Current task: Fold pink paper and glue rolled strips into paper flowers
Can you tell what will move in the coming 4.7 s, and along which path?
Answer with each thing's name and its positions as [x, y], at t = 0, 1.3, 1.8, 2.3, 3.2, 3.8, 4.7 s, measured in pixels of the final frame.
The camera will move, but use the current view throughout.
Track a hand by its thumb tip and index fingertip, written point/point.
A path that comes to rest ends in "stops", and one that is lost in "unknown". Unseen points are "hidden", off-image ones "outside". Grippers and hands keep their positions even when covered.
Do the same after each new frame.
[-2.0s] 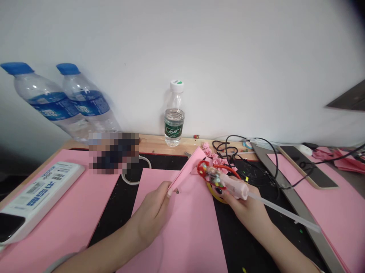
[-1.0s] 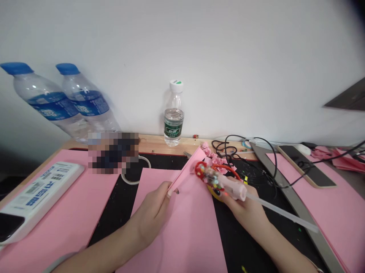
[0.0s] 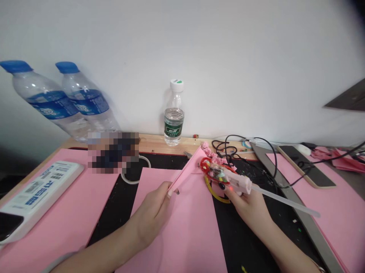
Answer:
pink hot glue gun: [226, 177] [232, 172] [231, 172] [226, 177] [231, 171] [226, 175] [220, 183]
right hand: [226, 184]/[219, 184] [230, 178]/[224, 174] [228, 180]/[222, 175] [225, 184]/[219, 181] [227, 178]/[222, 174] [224, 183]/[218, 180] [217, 192]/[212, 189]

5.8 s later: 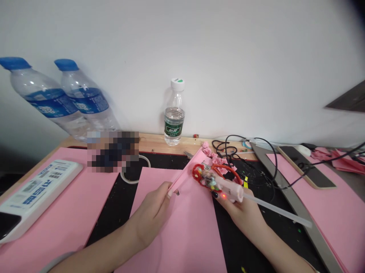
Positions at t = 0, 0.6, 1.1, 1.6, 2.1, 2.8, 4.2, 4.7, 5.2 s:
pink hot glue gun: [218, 184] [219, 184] [213, 191] [219, 185] [219, 186] [217, 186] [211, 196] [227, 182] [227, 182]
right hand: [218, 192]/[213, 189] [217, 193]/[213, 190] [214, 198]/[210, 193] [216, 193]/[212, 188] [217, 194]/[213, 191] [215, 196]/[213, 192] [213, 201]/[212, 200] [220, 190]/[219, 191] [218, 189]/[218, 187]

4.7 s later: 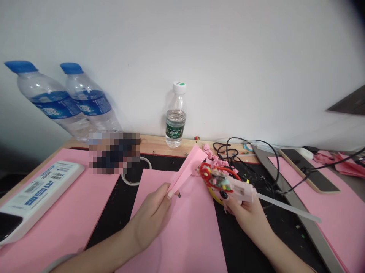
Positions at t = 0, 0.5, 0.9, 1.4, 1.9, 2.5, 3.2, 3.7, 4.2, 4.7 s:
pink hot glue gun: [229, 185] [228, 185] [227, 186] [217, 195] [235, 184] [237, 182] [236, 185] [222, 190] [219, 194] [218, 197]
right hand: [221, 193]/[220, 194] [220, 192]/[219, 190] [218, 193]/[217, 195] [214, 202]/[206, 195] [225, 190]/[222, 188] [227, 186]/[222, 186] [225, 191]/[220, 184] [219, 198]/[213, 191] [217, 201]/[212, 197] [216, 204]/[217, 209]

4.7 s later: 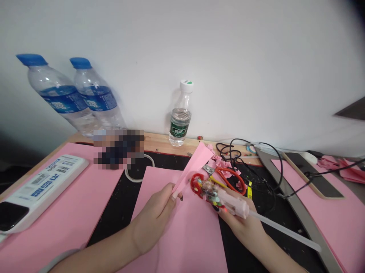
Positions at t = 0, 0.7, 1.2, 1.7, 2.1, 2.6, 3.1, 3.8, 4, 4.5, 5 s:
folded pink paper: [192, 168] [193, 167] [193, 167] [193, 167] [193, 168] [193, 169] [193, 169] [187, 163] [186, 162] [186, 164] [199, 180]
pink hot glue gun: [221, 197] [215, 204] [216, 202] [216, 203] [218, 199] [215, 202] [214, 203] [249, 169] [254, 159] [251, 162] [258, 169]
left hand: [176, 192]/[178, 205] [177, 192]/[175, 206] [177, 192]/[177, 205] [177, 192]/[177, 206] [177, 192]/[178, 206] [178, 192]/[176, 207] [178, 192]/[176, 206] [173, 188]/[178, 197] [172, 187]/[173, 198] [170, 187]/[170, 199] [177, 196]/[174, 210]
right hand: [219, 204]/[220, 209] [213, 210]/[217, 214] [214, 207]/[216, 210] [215, 208]/[216, 211] [215, 206]/[213, 207] [215, 207]/[215, 210] [215, 208]/[214, 206] [243, 178]/[242, 168] [251, 172]/[251, 159] [262, 174]/[259, 163] [231, 182]/[239, 158]

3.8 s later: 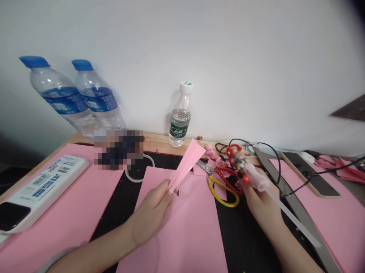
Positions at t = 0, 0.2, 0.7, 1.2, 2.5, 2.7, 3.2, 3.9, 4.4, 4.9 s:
folded pink paper: [187, 163] [186, 162] [186, 164] [199, 180] [200, 202] [200, 202] [200, 204] [197, 206] stops
pink hot glue gun: [248, 168] [252, 159] [250, 161] [256, 168] stops
left hand: [173, 187]/[178, 197] [172, 186]/[174, 197] [170, 187]/[170, 199] [177, 195]/[175, 209] [180, 205]/[187, 200] [179, 204]/[188, 201] [178, 204]/[188, 204] [182, 205]/[187, 205] [183, 206]/[186, 208] [184, 207]/[184, 213]
right hand: [242, 177]/[241, 168] [250, 172]/[250, 159] [261, 173]/[257, 163] [230, 182]/[237, 158] [213, 199]/[211, 202] [211, 199]/[212, 206] [208, 203]/[207, 203] [208, 202]/[204, 208] [205, 205]/[202, 211] [205, 205]/[202, 212]

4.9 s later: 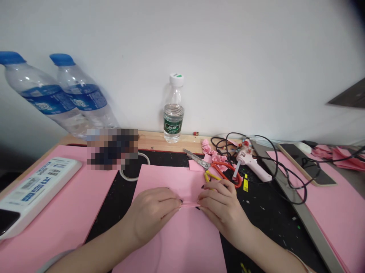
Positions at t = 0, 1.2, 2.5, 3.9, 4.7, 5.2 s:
folded pink paper: [192, 205] [192, 205] [192, 206] [191, 191] [194, 197] [192, 206]
left hand: [180, 204]/[181, 209] [180, 203]/[182, 210] [182, 206]/[181, 215] [174, 197]/[177, 202] [177, 201]/[180, 206] unknown
right hand: [201, 200]/[198, 207] [201, 201]/[199, 208] [197, 205]/[201, 208] [231, 179]/[232, 195] [202, 203]/[201, 190] [198, 205]/[199, 208]

